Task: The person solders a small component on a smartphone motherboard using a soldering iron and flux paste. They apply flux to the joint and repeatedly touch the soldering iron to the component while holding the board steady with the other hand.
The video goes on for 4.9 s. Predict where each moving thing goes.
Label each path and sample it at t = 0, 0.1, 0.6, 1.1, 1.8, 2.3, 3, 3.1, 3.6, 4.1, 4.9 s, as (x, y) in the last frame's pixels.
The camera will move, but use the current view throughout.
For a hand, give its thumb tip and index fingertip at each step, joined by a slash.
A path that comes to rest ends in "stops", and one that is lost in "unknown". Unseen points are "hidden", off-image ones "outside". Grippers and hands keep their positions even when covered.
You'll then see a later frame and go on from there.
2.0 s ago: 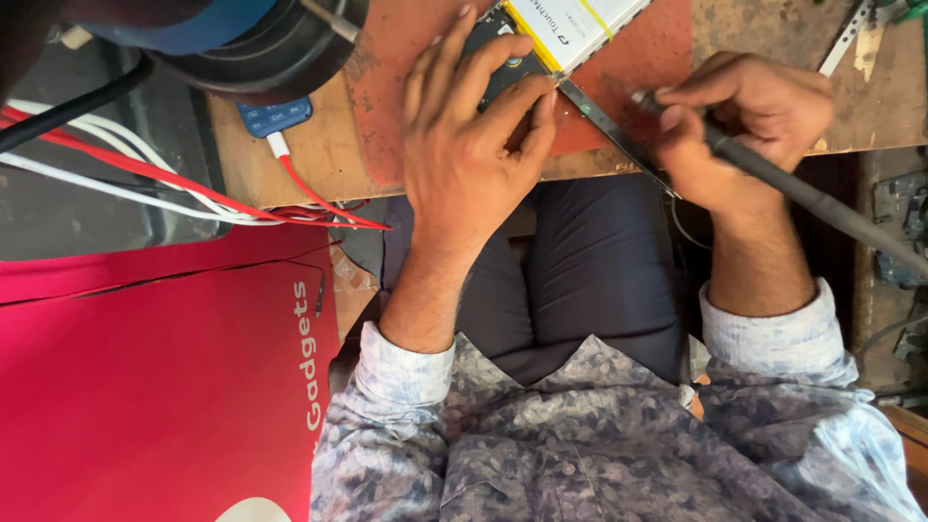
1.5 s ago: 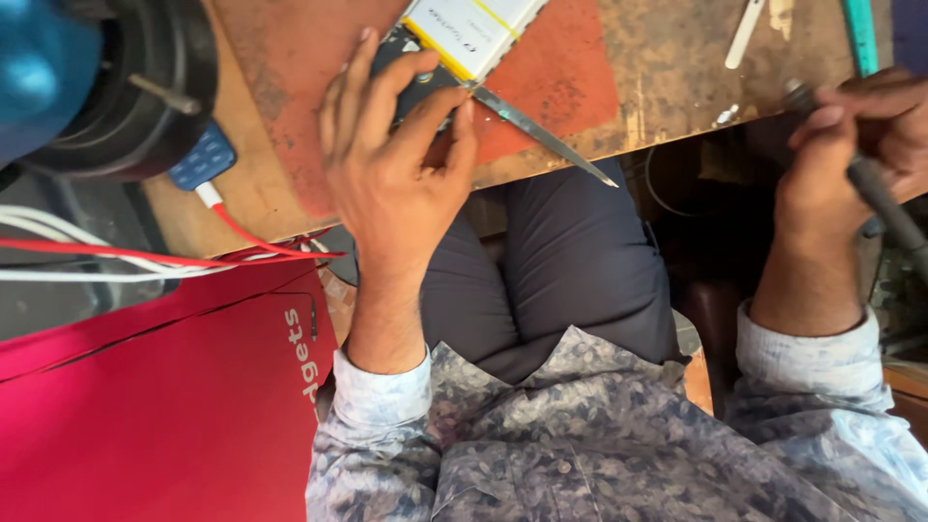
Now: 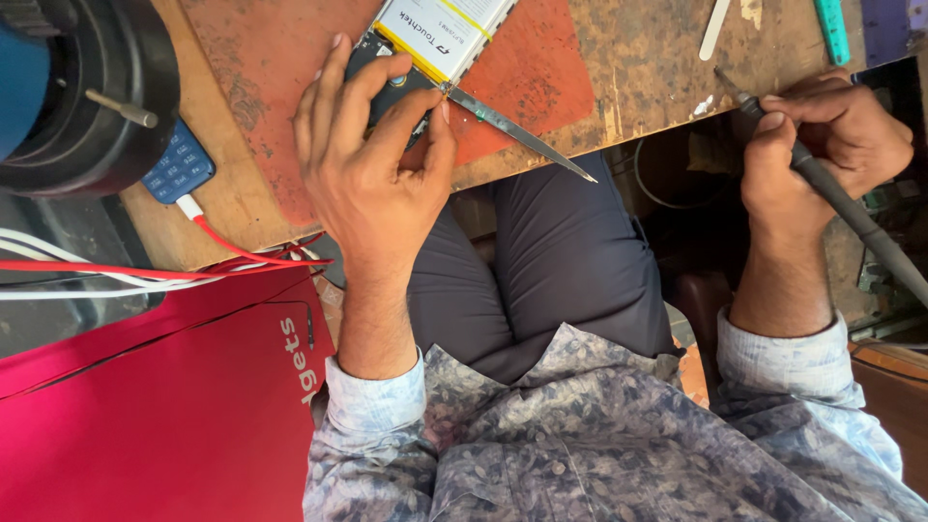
black soldering iron: (826, 183) (830, 184) (685, 158) (633, 118) stops
right hand: (773, 104)/(779, 109) (776, 104)/(783, 108) (593, 116)/(604, 90) (526, 96)/(530, 72) (520, 92)/(524, 67) stops

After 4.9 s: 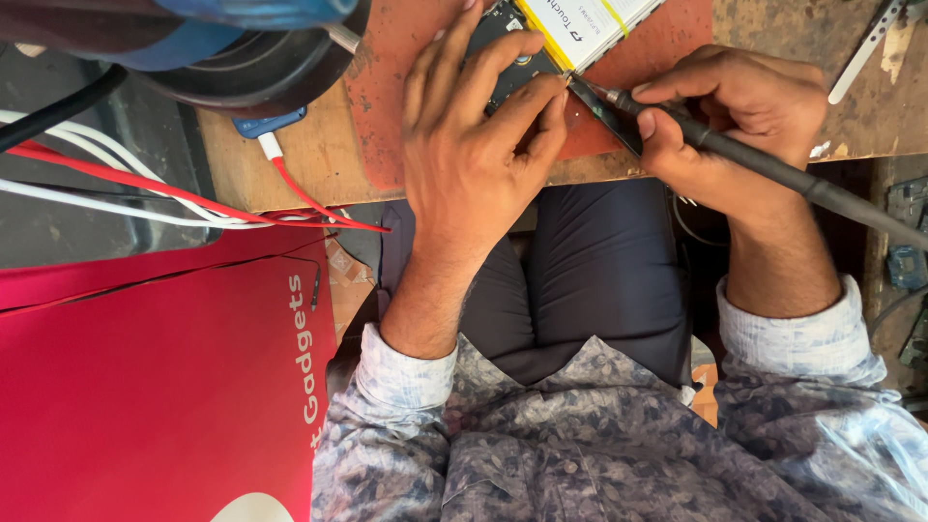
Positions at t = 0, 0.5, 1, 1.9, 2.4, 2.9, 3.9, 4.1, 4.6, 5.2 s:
right hand: (645, 110)/(655, 90) (649, 111)/(662, 88) (637, 115)/(653, 91) (649, 108)/(661, 85) (640, 114)/(655, 90) (647, 111)/(662, 88) (656, 109)/(671, 87) (656, 115)/(672, 98) (653, 116)/(669, 91) (642, 128)/(660, 100)

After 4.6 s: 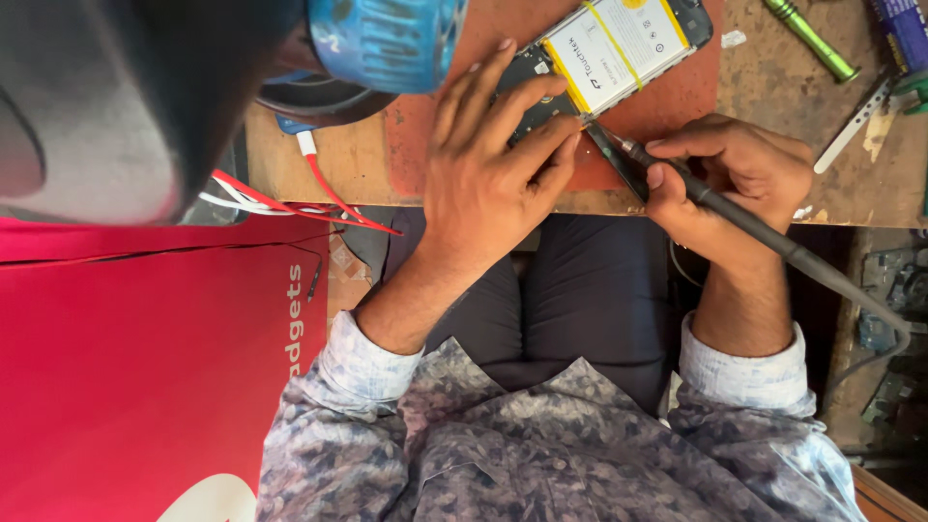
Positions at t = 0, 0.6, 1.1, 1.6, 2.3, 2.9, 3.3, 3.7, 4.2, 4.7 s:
black soldering iron: (737, 215) (728, 219) (729, 221) (726, 222) (747, 227) (746, 231) (740, 226) (734, 218) stops
right hand: (651, 162)/(667, 143) (640, 172)/(659, 150) (641, 176)/(663, 152) (639, 173)/(660, 153) (663, 167)/(683, 160) (663, 168)/(681, 160) (654, 173)/(673, 152) (644, 167)/(664, 148) (644, 166)/(665, 146) (650, 162)/(670, 142)

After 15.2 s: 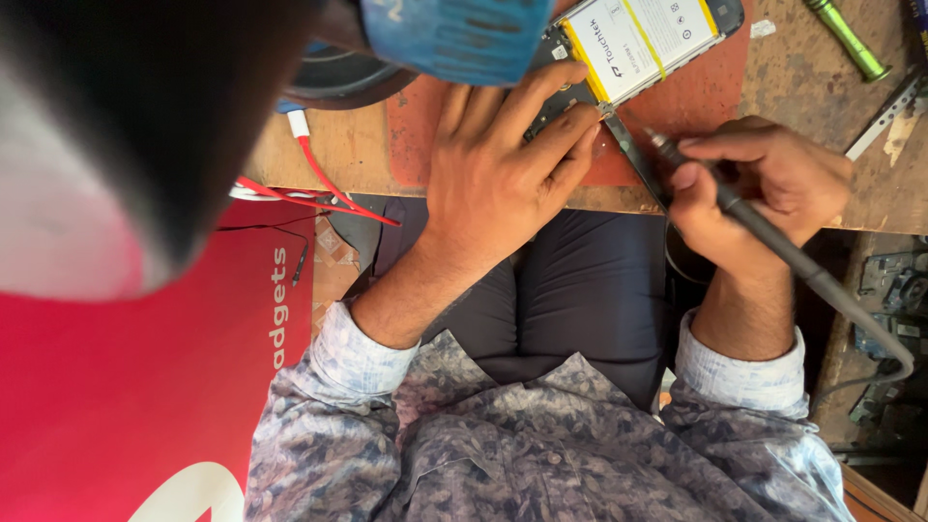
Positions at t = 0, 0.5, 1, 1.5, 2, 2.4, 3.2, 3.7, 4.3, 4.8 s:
right hand: (684, 156)/(705, 145) (714, 158)/(719, 160) (721, 153)/(729, 148) (693, 147)/(696, 140) (689, 146)/(690, 138) (683, 149)/(692, 137) (672, 157)/(687, 142) (669, 161)/(686, 145) stops

